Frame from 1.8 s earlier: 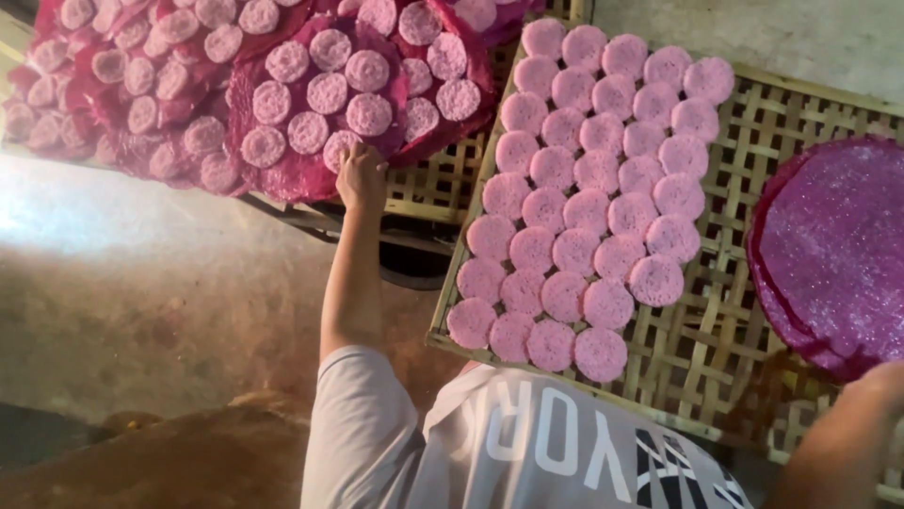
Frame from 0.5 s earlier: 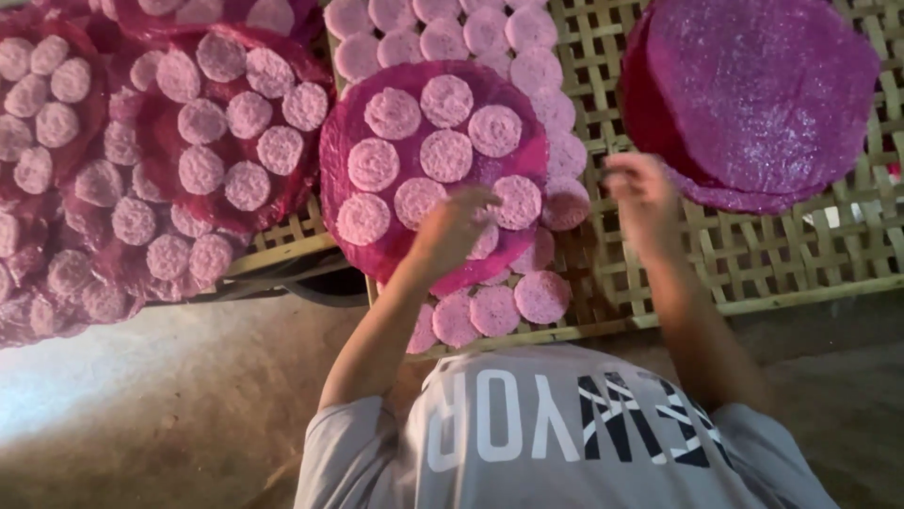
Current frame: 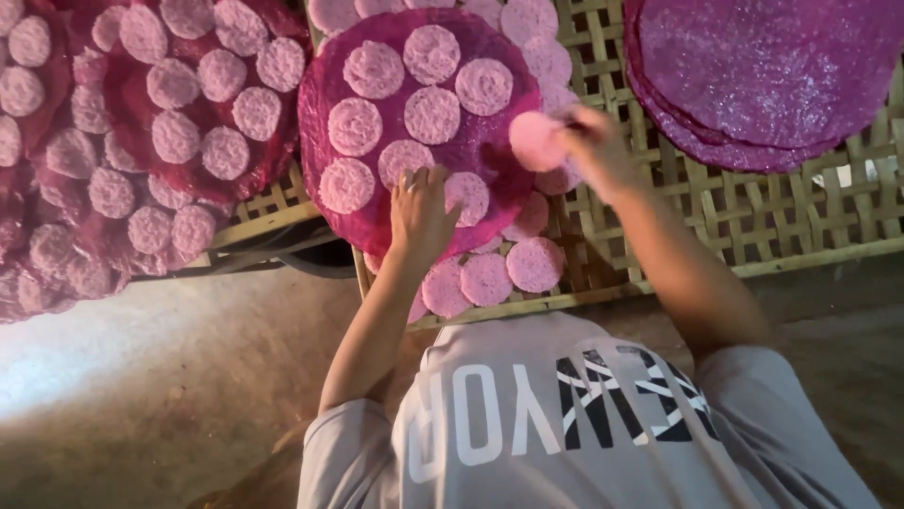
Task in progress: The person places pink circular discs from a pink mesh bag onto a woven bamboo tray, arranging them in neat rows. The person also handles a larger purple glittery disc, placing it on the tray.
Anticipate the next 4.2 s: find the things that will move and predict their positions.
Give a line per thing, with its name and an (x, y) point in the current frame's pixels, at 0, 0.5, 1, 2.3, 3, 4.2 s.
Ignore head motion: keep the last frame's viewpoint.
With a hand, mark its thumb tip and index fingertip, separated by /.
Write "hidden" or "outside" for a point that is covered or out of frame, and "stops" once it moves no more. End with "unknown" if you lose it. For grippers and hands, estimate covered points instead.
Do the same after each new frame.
pink disc: (537, 140) (557, 204) (487, 153) stops
pink disc: (463, 198) (475, 193) (586, 247) hidden (494, 204) (494, 204)
pink disc: (483, 86) (483, 86) (483, 86) (483, 86) (483, 86) outside
pink disc: (432, 54) (432, 54) (432, 54) (432, 54) (432, 54) (413, 2)
left hand: (457, 203)/(445, 179) (474, 194)/(466, 184) (514, 247)/(506, 223) (519, 284)/(522, 268) (491, 249)/(492, 233) (408, 3)/outside
right hand: (555, 135)/(548, 131) (566, 201)/(570, 182) (589, 240)/(581, 224) (501, 237)/(510, 217) (531, 190)/(523, 181) outside

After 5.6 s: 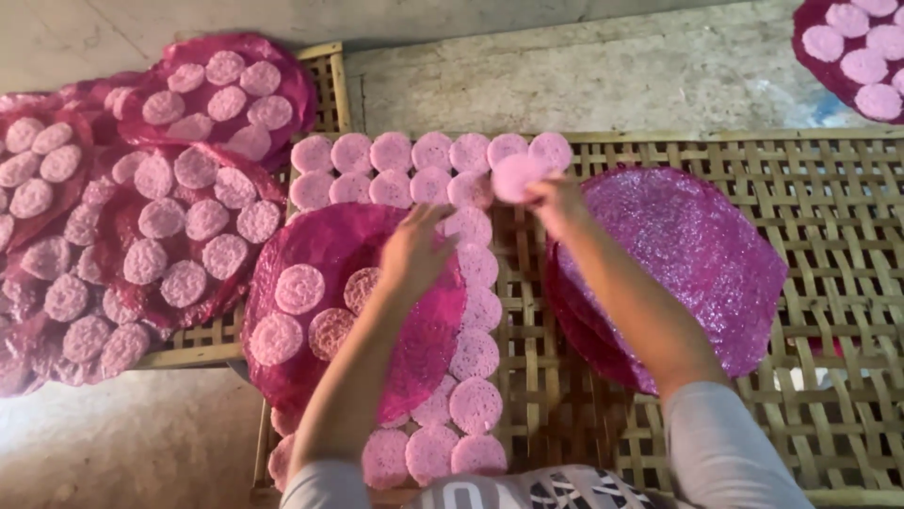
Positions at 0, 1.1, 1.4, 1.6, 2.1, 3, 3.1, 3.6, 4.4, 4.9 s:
stack of purple glittery mesh sheets: (667, 277) (667, 277) (667, 277) (667, 277) (667, 277) (650, 258) (636, 253) (618, 244) (842, 374) (842, 374)
pink disc: (520, 177) (577, 171) stops
pink disc: (364, 290) (516, 188) (506, 186) (502, 183) (481, 214) stops
pink disc: (299, 288) (307, 282) (309, 280) (311, 277) (536, 203) (516, 214) stops
pink disc: (331, 334) (331, 334) (331, 334) (331, 334) (337, 329) (346, 321) (346, 315) (343, 308) (546, 262) (560, 194)
left hand: (458, 239)/(450, 214) (329, 244)/(312, 237) (299, 279)/(284, 274) (310, 271)/(298, 265) (365, 299)/(361, 285) (334, 316)/(325, 303) (336, 314)/(327, 301) (340, 310)/(323, 291) (547, 298)/(537, 277) (296, 333)/(261, 319)
right hand: (528, 203)/(525, 189) (521, 187)/(512, 180) (518, 181)/(523, 168) (510, 180)/(524, 145) (545, 196)/(542, 186) (714, 258)/(783, 257) (696, 267)/(762, 256) (696, 251)/(701, 239) (554, 247)/(543, 244) (563, 193)/(569, 182)

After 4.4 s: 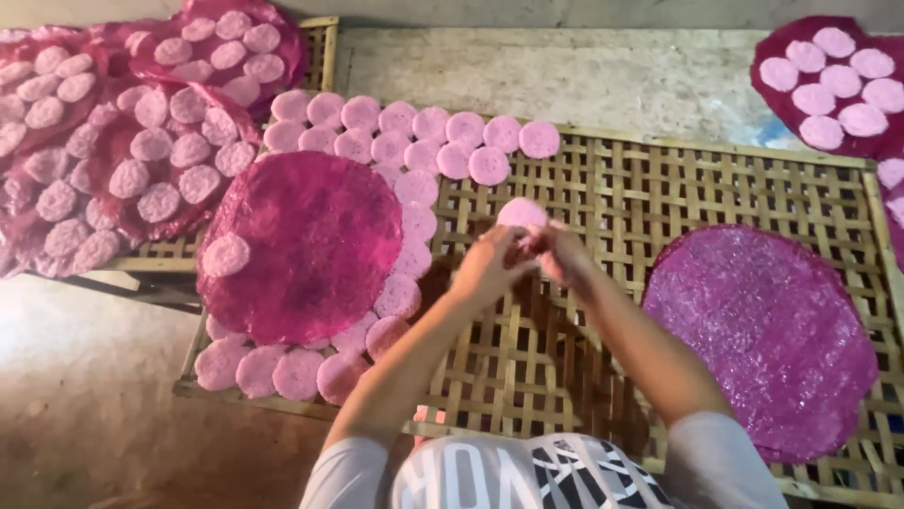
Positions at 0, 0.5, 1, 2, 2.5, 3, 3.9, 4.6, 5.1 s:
round magenta mesh sheet: (301, 247) (301, 247) (301, 247) (312, 245) (605, 220) (765, 320) stops
dark red mesh sheet with pink discs: (167, 160) (167, 160) (167, 160) (167, 160) (167, 160) (167, 160) (167, 160) (229, 161) (219, 159)
pink disc: (521, 219) (546, 174) (537, 163) (537, 163) (537, 163) (537, 163) (577, 172) (584, 162) (584, 162)
pink disc: (225, 256) (257, 259) (322, 211) (473, 192) (511, 191) stops
left hand: (519, 257)/(512, 239) (275, 271)/(243, 251) (308, 215)/(319, 210) (401, 242)/(397, 230) (481, 297)/(475, 266) (464, 310)/(455, 288) (428, 381)/(416, 360) (309, 202)/(302, 184) (281, 143)/(277, 133)
right hand: (534, 220)/(524, 218) (551, 177)/(558, 168) (457, 210)/(451, 210) (481, 191)/(490, 180) (687, 241)/(685, 233) (784, 292)/(816, 282) (584, 164)/(597, 156) (572, 264)/(580, 250) (633, 354)/(645, 354)

